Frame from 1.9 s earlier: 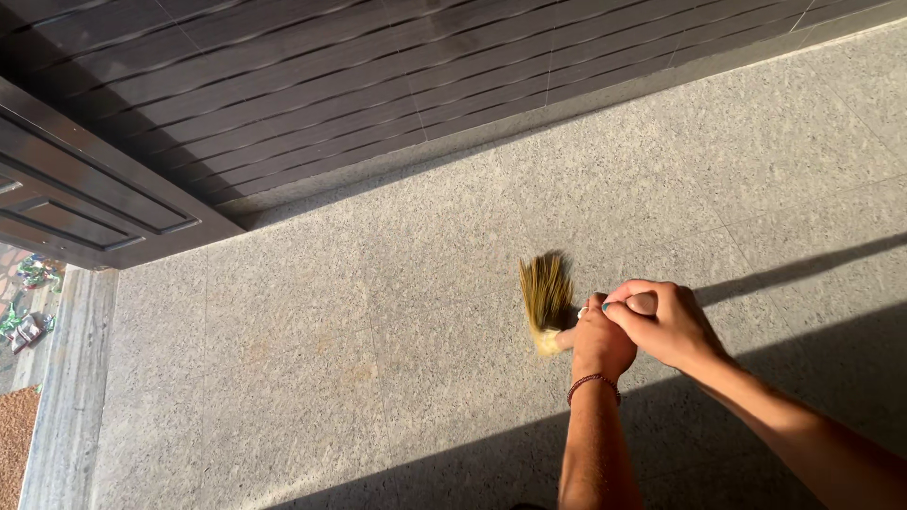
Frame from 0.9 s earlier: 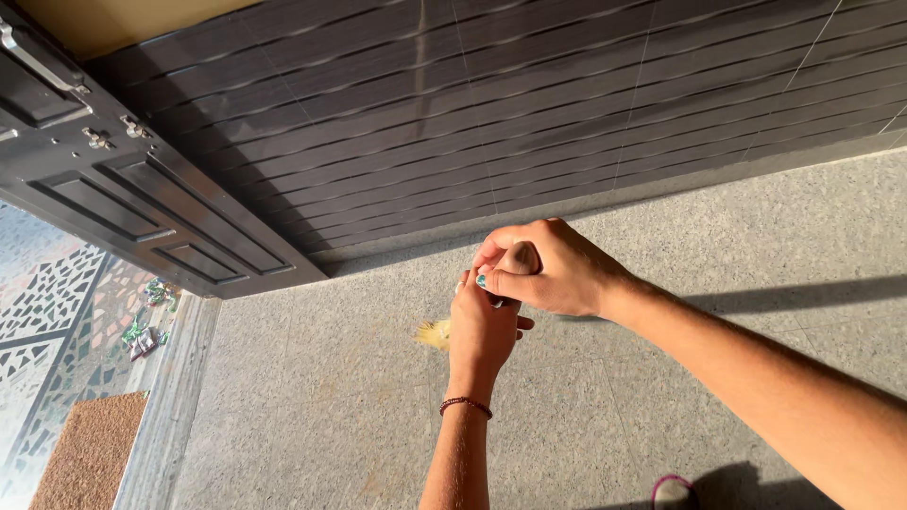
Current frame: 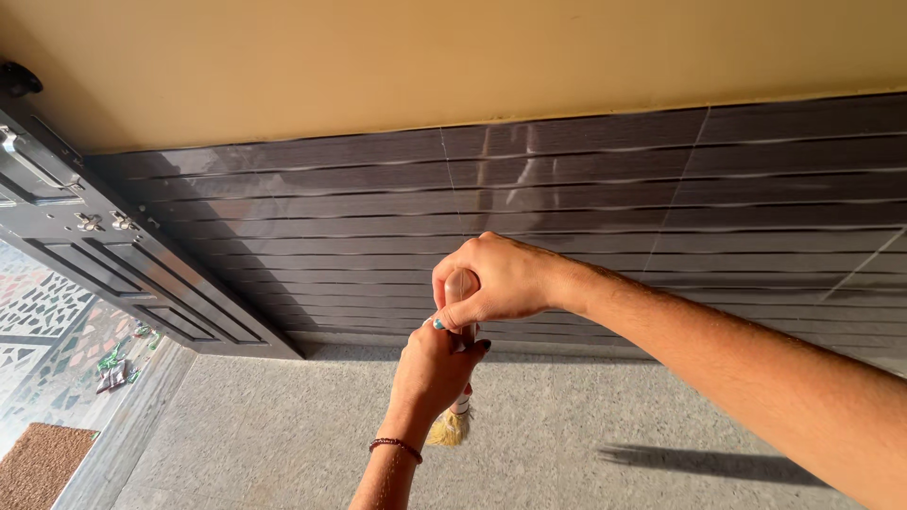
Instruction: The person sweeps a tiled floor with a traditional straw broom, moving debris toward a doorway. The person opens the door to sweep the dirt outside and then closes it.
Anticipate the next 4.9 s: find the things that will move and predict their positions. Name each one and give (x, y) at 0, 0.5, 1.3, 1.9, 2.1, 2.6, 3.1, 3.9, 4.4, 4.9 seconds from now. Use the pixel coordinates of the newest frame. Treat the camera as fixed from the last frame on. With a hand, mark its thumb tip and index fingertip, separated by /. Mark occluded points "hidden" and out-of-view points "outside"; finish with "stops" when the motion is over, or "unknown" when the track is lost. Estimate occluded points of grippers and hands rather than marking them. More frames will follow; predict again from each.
straw broom with long handle: (459, 399) (407, 259) (340, 277) (296, 311) (317, 342) (434, 424) (402, 477) (292, 448) (285, 470) (252, 458)
left hand: (487, 346)/(467, 344) (431, 231)/(410, 220) (322, 257)/(315, 273) (322, 315)/(316, 322) (328, 349)/(330, 354) (404, 441)/(401, 461) (349, 477)/(353, 491) (293, 409)/(285, 430) (291, 437)/(293, 455) (296, 446)/(291, 468)
right hand: (448, 326)/(454, 316) (398, 206)/(395, 203) (297, 240)/(291, 246) (306, 299)/(303, 306) (315, 325)/(313, 331) (414, 413)/(411, 421) (377, 454)/(372, 447) (319, 379)/(308, 382) (313, 433)/(310, 438) (298, 460)/(292, 455)

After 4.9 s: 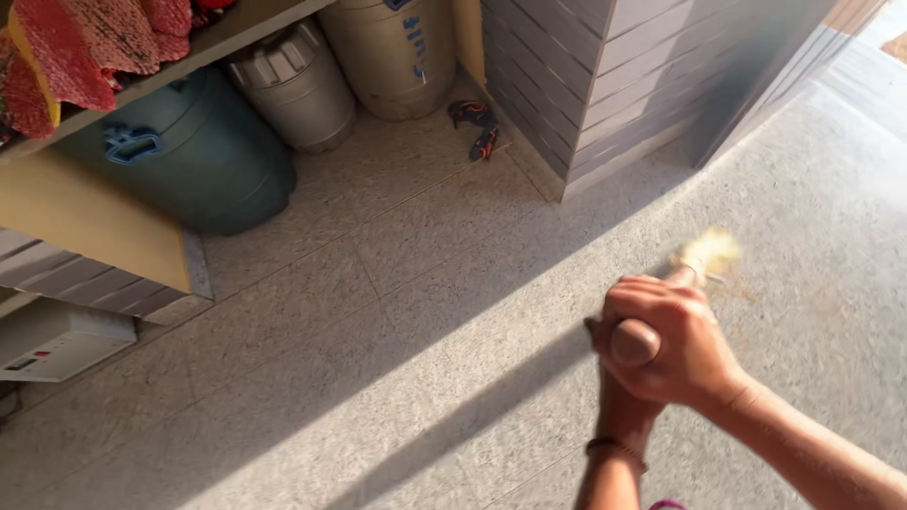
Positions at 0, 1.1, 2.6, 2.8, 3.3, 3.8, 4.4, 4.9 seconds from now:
straw broom with long handle: (683, 278) (328, 310) (566, 396) (644, 377) outside outside outside outside
left hand: (666, 330)/(646, 306) (370, 321)/(384, 315) (659, 399)/(659, 387) (744, 423)/(753, 398) outside outside outside outside
right hand: (595, 334)/(613, 332) (357, 373)/(358, 366) (696, 389)/(672, 368) (794, 423)/(768, 393) outside (905, 496)/(872, 483) outside outside

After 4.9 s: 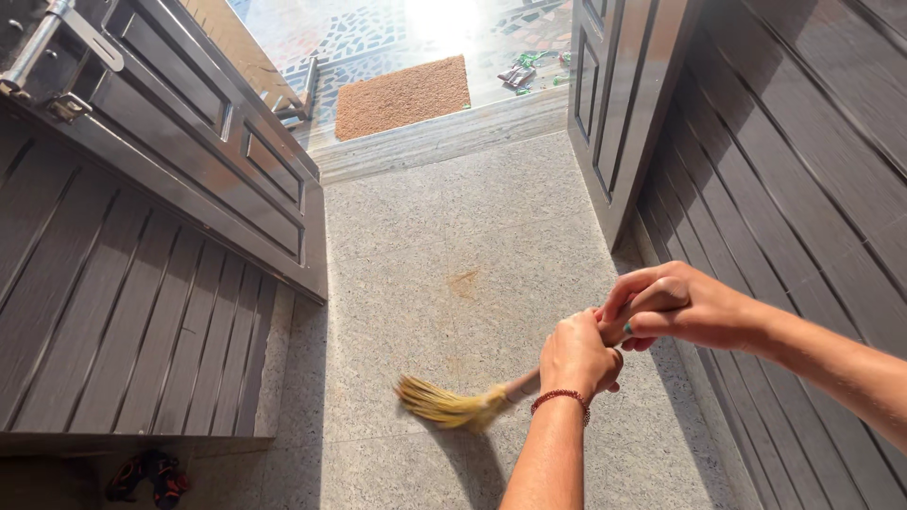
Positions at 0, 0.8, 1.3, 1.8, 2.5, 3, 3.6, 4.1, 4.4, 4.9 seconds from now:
straw broom with long handle: (516, 388) (491, 275) (495, 220) (502, 252) (517, 135) (530, 165) (531, 123) (685, 296) (592, 383) (480, 242)
left hand: (613, 356)/(604, 324) (610, 247)/(591, 240) (566, 225)/(558, 200) (618, 202)/(609, 189) (579, 156)/(573, 145) (608, 176)/(612, 152) (612, 172)/(620, 167) (742, 398)/(767, 400) (634, 476)/(649, 480) (493, 299)/(510, 297)
right hand: (634, 328)/(608, 324) (624, 212)/(602, 217) (566, 207)/(550, 194) (631, 155)/(612, 171) (603, 150)/(584, 138) (626, 129)/(605, 132) (624, 158)/(615, 124) (749, 373)/(764, 381) (651, 464)/(652, 486) (478, 269)/(482, 279)

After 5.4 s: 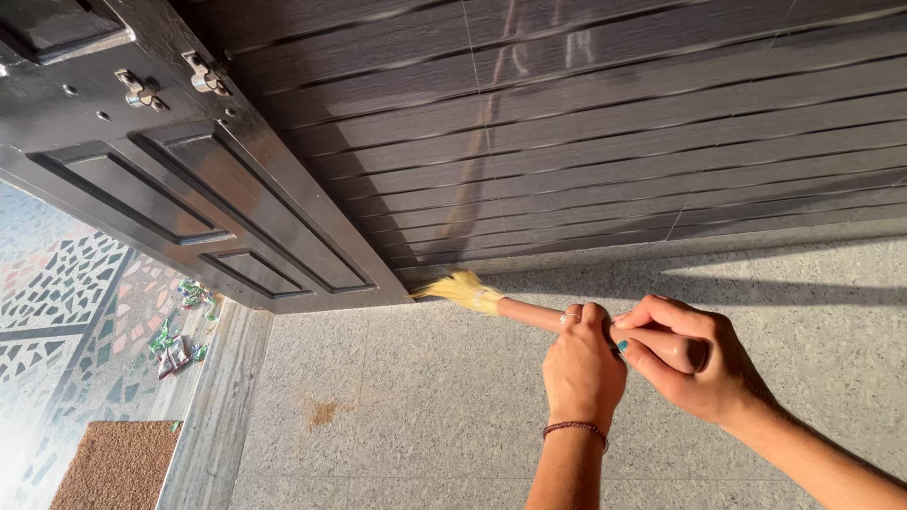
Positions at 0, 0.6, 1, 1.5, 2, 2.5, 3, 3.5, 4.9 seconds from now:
straw broom with long handle: (530, 315) (578, 346) (891, 354) outside outside outside outside outside outside
left hand: (608, 341)/(596, 326) (654, 364)/(646, 346) outside outside outside outside outside outside outside
right hand: (630, 347)/(624, 335) (696, 362)/(675, 348) outside outside outside outside outside outside outside

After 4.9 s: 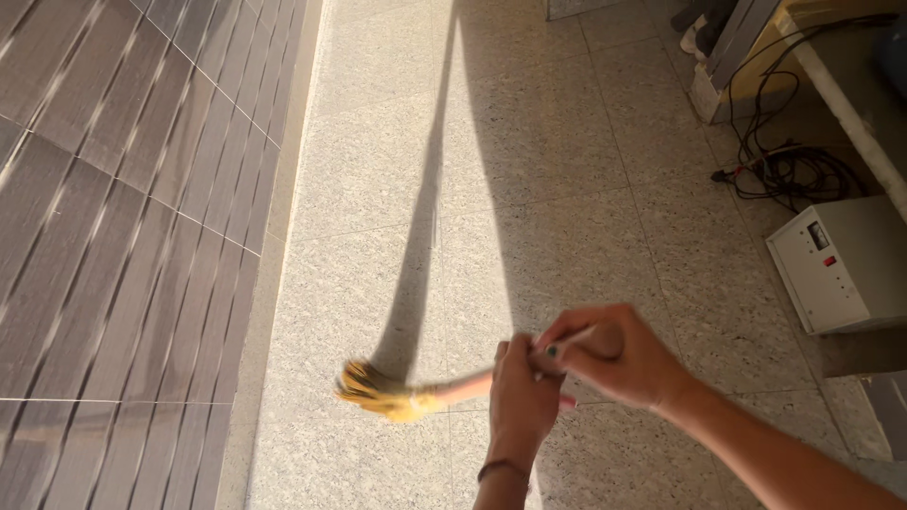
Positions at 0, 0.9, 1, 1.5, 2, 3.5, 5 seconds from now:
straw broom with long handle: (456, 390) (450, 440) (442, 445) (521, 201) (457, 260) (436, 183) outside
left hand: (561, 365)/(550, 356) (536, 369)/(524, 374) (514, 378)/(508, 380) (589, 224)/(576, 201) (513, 253)/(503, 245) (495, 196)/(494, 189) outside
right hand: (559, 356)/(547, 359) (523, 353)/(521, 359) (506, 357)/(503, 363) (579, 210)/(575, 206) (507, 251)/(507, 251) (486, 189)/(483, 183) outside

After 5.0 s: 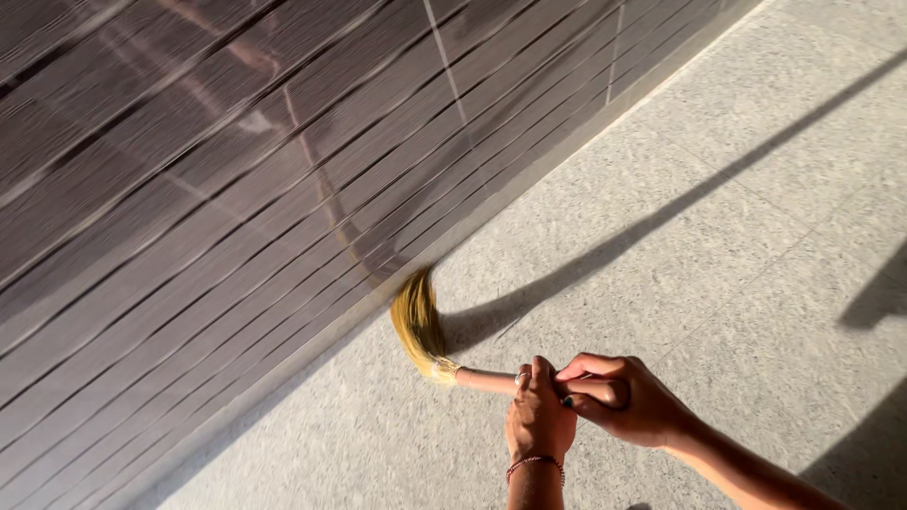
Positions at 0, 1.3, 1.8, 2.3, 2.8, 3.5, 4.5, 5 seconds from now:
straw broom with long handle: (476, 378) outside outside outside outside outside outside outside
left hand: (559, 395)/(549, 377) outside outside outside/(847, 492) outside outside outside outside
right hand: (575, 404)/(556, 386) outside outside outside outside outside outside outside

